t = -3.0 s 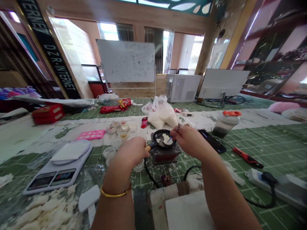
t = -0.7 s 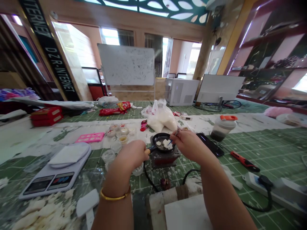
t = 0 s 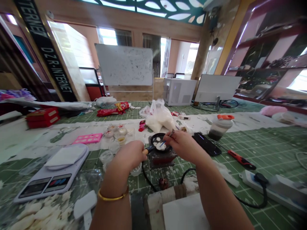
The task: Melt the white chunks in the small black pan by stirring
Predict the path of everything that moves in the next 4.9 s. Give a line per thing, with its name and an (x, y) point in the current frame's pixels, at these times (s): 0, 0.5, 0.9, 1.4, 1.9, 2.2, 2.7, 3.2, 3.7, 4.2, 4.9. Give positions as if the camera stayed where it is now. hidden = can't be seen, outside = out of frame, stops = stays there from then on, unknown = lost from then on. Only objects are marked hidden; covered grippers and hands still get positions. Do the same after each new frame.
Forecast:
thin metal stirring tool: (166, 139) (169, 133) (167, 134) (169, 134) (172, 134) (170, 135) (166, 137) (171, 135) (166, 137) (170, 137) (166, 137)

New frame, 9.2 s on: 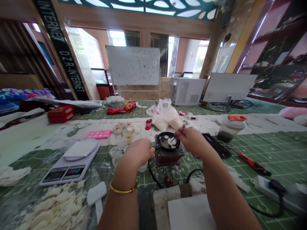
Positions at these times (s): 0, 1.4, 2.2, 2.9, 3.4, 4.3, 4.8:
thin metal stirring tool: (177, 135) (177, 137) (171, 136) (170, 137) (178, 133) (171, 135) (177, 135)

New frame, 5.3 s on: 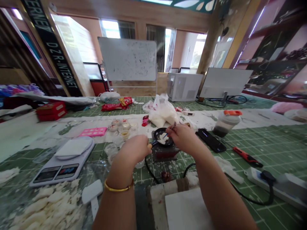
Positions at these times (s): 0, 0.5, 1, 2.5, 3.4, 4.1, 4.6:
thin metal stirring tool: (169, 132) (175, 134) (169, 131) (176, 131) (175, 127) (172, 130) (175, 131)

